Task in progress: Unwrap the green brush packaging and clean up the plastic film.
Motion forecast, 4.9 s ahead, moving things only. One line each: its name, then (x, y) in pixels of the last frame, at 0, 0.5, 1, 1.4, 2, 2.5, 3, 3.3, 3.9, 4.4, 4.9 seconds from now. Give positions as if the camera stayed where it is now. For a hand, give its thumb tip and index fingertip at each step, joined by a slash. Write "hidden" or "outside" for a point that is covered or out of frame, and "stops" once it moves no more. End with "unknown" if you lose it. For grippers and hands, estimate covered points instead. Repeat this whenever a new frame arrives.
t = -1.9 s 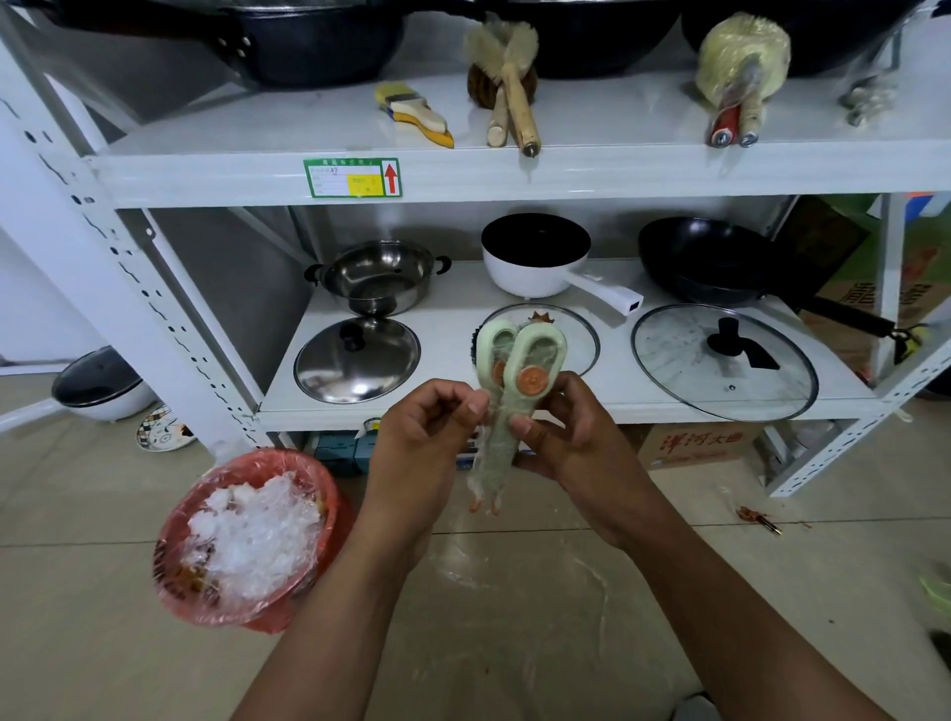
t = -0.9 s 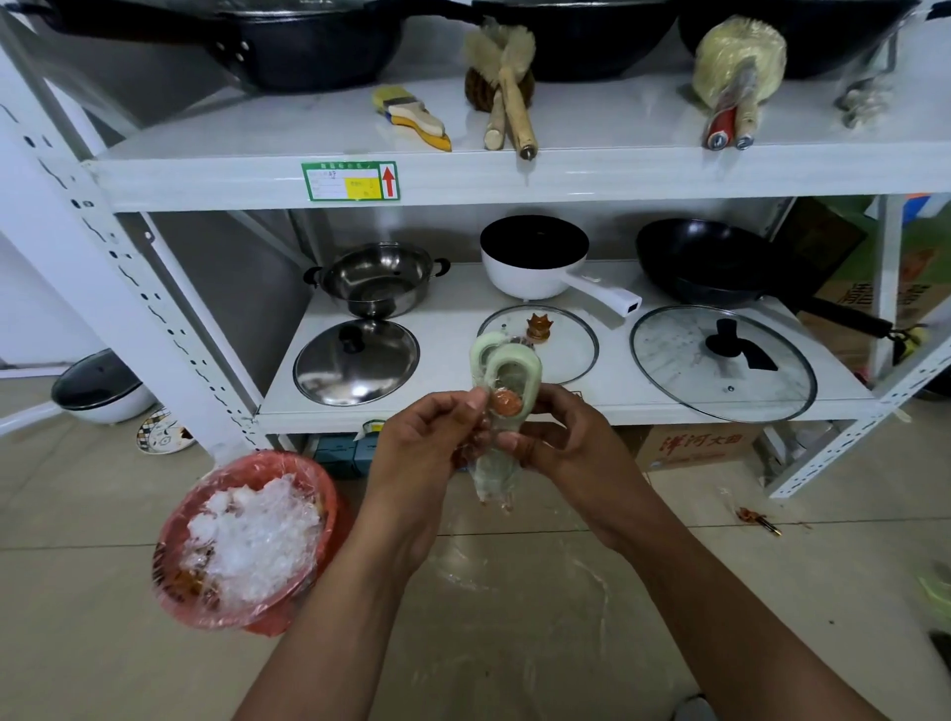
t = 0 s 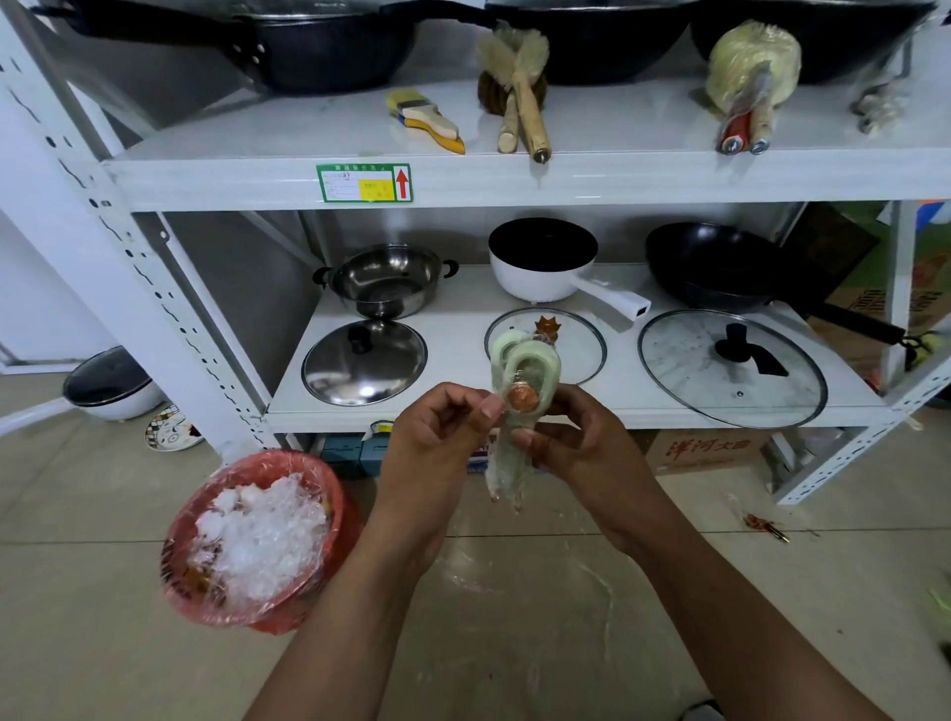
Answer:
pair of pale green brushes with black bristles: (517, 409) (527, 409) (538, 427) (544, 422) (552, 420) (563, 416) (576, 411) (586, 407) (589, 404) (599, 399) (601, 397)
clear plastic film: (505, 439) (513, 437) (511, 452) (516, 451) (511, 440) (502, 424) (510, 434) (520, 443) (523, 434) (521, 434) (535, 445)
left hand: (492, 402)/(496, 414) (504, 397)/(498, 406) (466, 378)/(467, 401) (462, 379)/(454, 399) (442, 371)/(437, 392) (419, 365)/(418, 379) (430, 381)/(446, 417) (518, 439)/(523, 452) (489, 408)/(480, 439) (467, 416)/(468, 450) (495, 424)/(497, 455)
right hand: (513, 432)/(524, 390) (515, 426)/(522, 395) (509, 432)/(494, 410) (517, 426)/(503, 408) (519, 421)/(499, 411) (530, 422)/(521, 401) (537, 411)/(526, 387) (548, 400)/(542, 391) (555, 392)/(542, 388) (561, 390)/(555, 392) (562, 393)/(551, 390)

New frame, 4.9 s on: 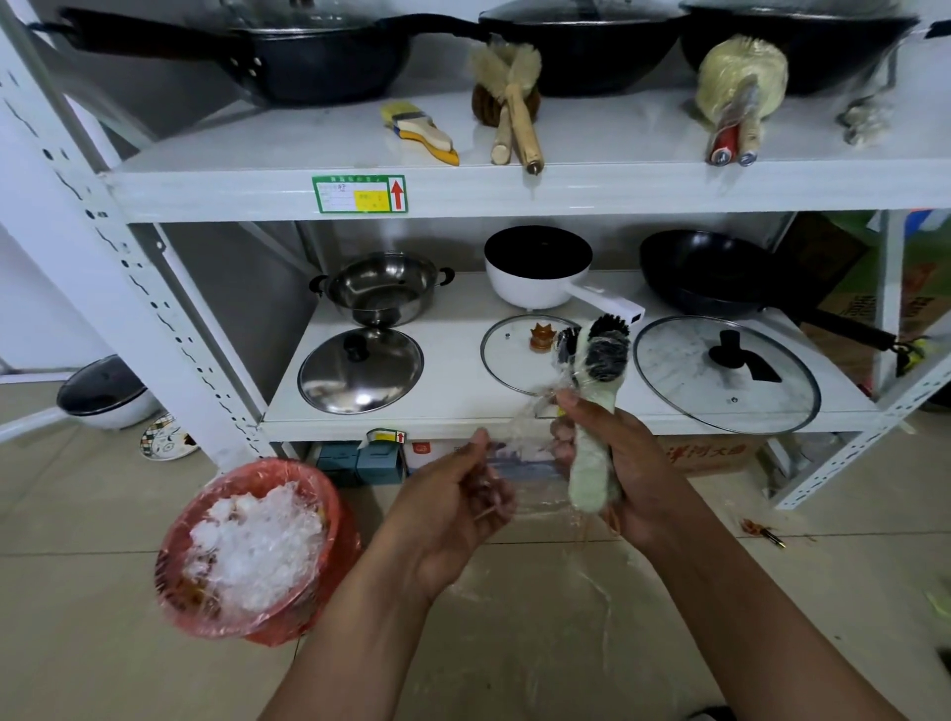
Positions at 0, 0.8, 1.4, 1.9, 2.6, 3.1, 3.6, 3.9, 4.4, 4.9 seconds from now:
pair of pale green brushes with black bristles: (594, 406) (586, 410) (570, 438) (573, 445) (572, 435) (578, 420) (567, 421) (556, 424) (575, 409) (594, 399)
clear plastic film: (529, 453) (501, 443) (520, 488) (510, 471) (487, 468) (496, 469) (524, 487) (520, 465) (505, 456) (503, 454)
left hand: (490, 433)/(492, 464) (423, 416)/(434, 444) (511, 414)/(529, 444) (452, 405)/(466, 428) (344, 383)/(364, 407) (381, 392)/(405, 422) (520, 468)/(507, 488) (477, 429)/(487, 464) (472, 410)/(459, 450) (467, 413)/(452, 441)
right hand: (555, 402)/(545, 398) (548, 396)/(553, 418) (529, 432)/(517, 453) (540, 438)/(526, 452) (528, 419)/(546, 429) (539, 411)/(552, 422) (543, 401)/(535, 435) (551, 409)/(524, 429) (544, 409)/(534, 411) (554, 409)/(560, 404)

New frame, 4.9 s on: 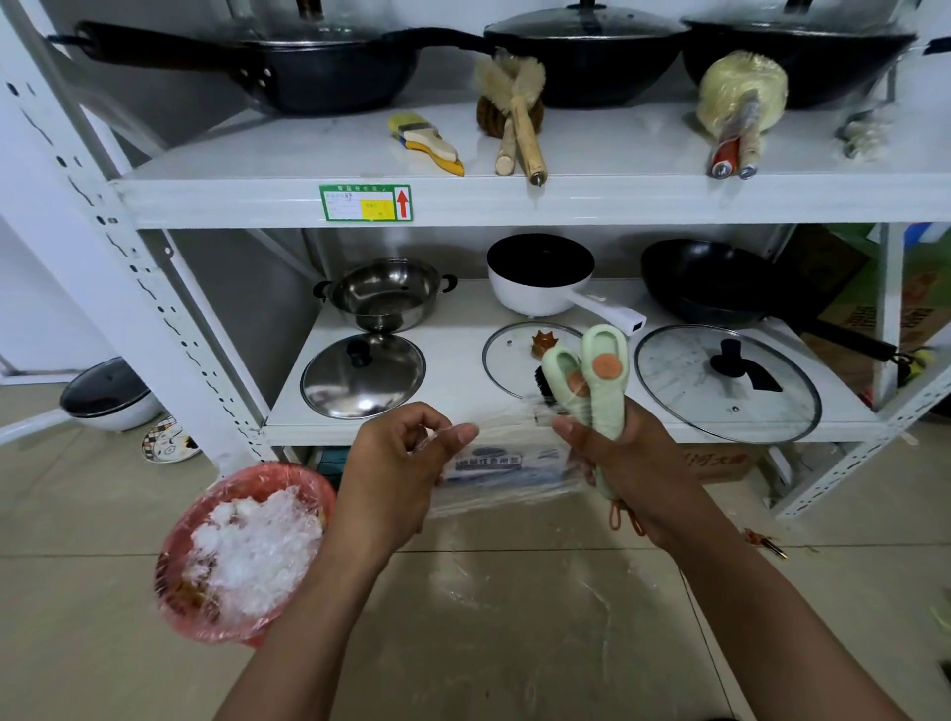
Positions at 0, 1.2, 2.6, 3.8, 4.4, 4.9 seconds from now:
pair of pale green brushes with black bristles: (596, 407) (571, 419) (549, 424) (558, 425) (562, 422) (585, 418)
clear plastic film: (505, 461) (490, 463) (491, 520) (507, 471) (513, 471) (489, 485)
left hand: (470, 419)/(454, 448) (421, 433)/(439, 440) (487, 421)/(514, 458) (454, 429)/(458, 442) (449, 417)/(459, 435) (448, 398)/(439, 412)
right hand: (556, 416)/(562, 411) (549, 436)/(540, 420) (535, 461)/(528, 419) (537, 459)/(549, 433) (536, 458)/(563, 426) (537, 452)/(546, 451)

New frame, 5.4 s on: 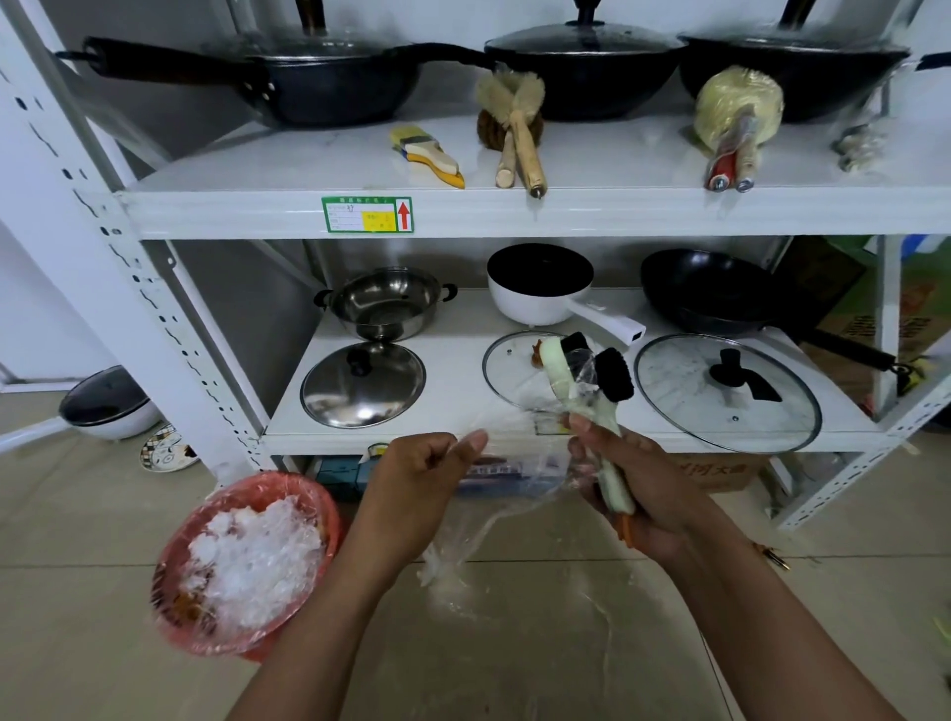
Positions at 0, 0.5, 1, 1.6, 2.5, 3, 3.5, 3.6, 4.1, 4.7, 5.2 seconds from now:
pair of pale green brushes with black bristles: (594, 416) (603, 408) (655, 391) (633, 391) (604, 400) (585, 408) (581, 410) (596, 408) (567, 411) (595, 403) (630, 393)
clear plastic film: (502, 488) (505, 464) (509, 449) (567, 507) (521, 481) (531, 500) (522, 479) (503, 517) (483, 510) (498, 466) (481, 465)
left hand: (482, 431)/(433, 486) (442, 433)/(470, 438) (429, 421)/(455, 430) (465, 486)/(495, 481) (460, 420)/(451, 431) (517, 432)/(500, 429) (492, 436)/(495, 459) (474, 425)/(475, 445) (492, 435)/(493, 456) (509, 455)/(496, 474) (487, 465)/(453, 500)
right hand: (573, 425)/(553, 424) (572, 421)/(558, 417) (611, 397)/(609, 391) (602, 407)/(588, 398) (564, 416)/(566, 413) (546, 424)/(552, 426) (549, 416)/(552, 437) (555, 414)/(566, 433) (515, 447)/(538, 451) (550, 438)/(567, 434) (586, 422)/(602, 417)

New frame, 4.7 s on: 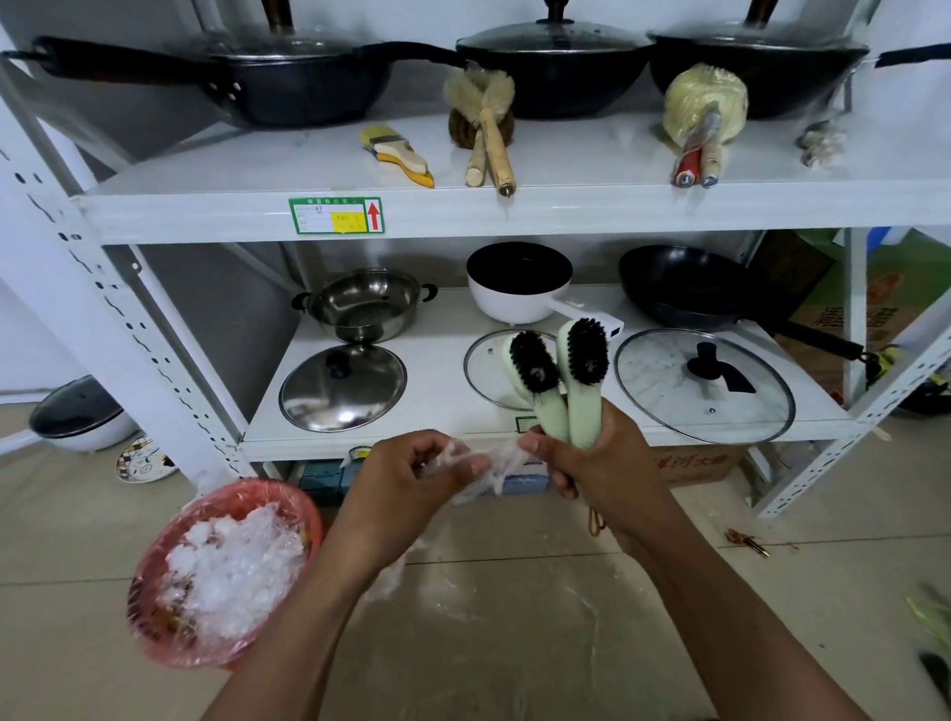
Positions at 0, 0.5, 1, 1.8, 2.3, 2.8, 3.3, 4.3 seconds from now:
pair of pale green brushes with black bristles: (568, 400) (603, 389) (558, 406) (504, 425) (503, 410) (471, 420) (258, 469) (209, 339)
clear plastic film: (473, 465) (456, 465) (417, 456) (424, 435) (452, 444) (322, 497) (213, 542) hidden
left hand: (482, 455)/(471, 473) (460, 465)/(428, 502) (375, 389)/(419, 391) (433, 431)/(418, 388) (432, 415)/(462, 409) (368, 438)/(395, 442) (189, 530)/(218, 518) (189, 387)/(273, 373)
right hand: (523, 435)/(541, 431) (560, 419)/(576, 413) (517, 440)/(531, 432) (446, 465)/(468, 462) (465, 436)/(478, 439) (442, 442)/(448, 435) (249, 508)/(262, 493) (219, 367)/(241, 375)

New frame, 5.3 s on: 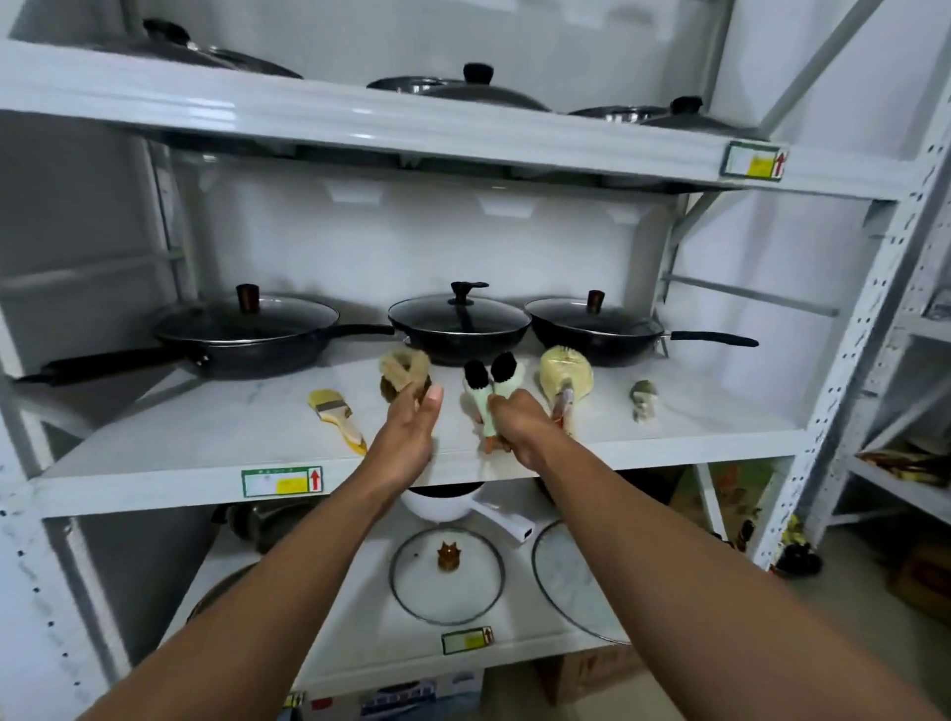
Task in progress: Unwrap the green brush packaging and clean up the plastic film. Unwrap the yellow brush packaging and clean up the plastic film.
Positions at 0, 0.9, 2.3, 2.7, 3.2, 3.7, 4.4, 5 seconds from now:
wrapped yellow brushes with red and wooden handles: (565, 388) (565, 388) (527, 387) (469, 493) (379, 690) (371, 674) (395, 686) (404, 696)
left hand: (434, 382)/(423, 372) (447, 381)/(444, 373) (534, 442)/(539, 430) (482, 610)/(482, 557) outside/(356, 720) outside outside outside
right hand: (495, 403)/(483, 411) (472, 386)/(477, 413) (543, 475)/(546, 458) (509, 643)/(511, 610) outside outside outside outside

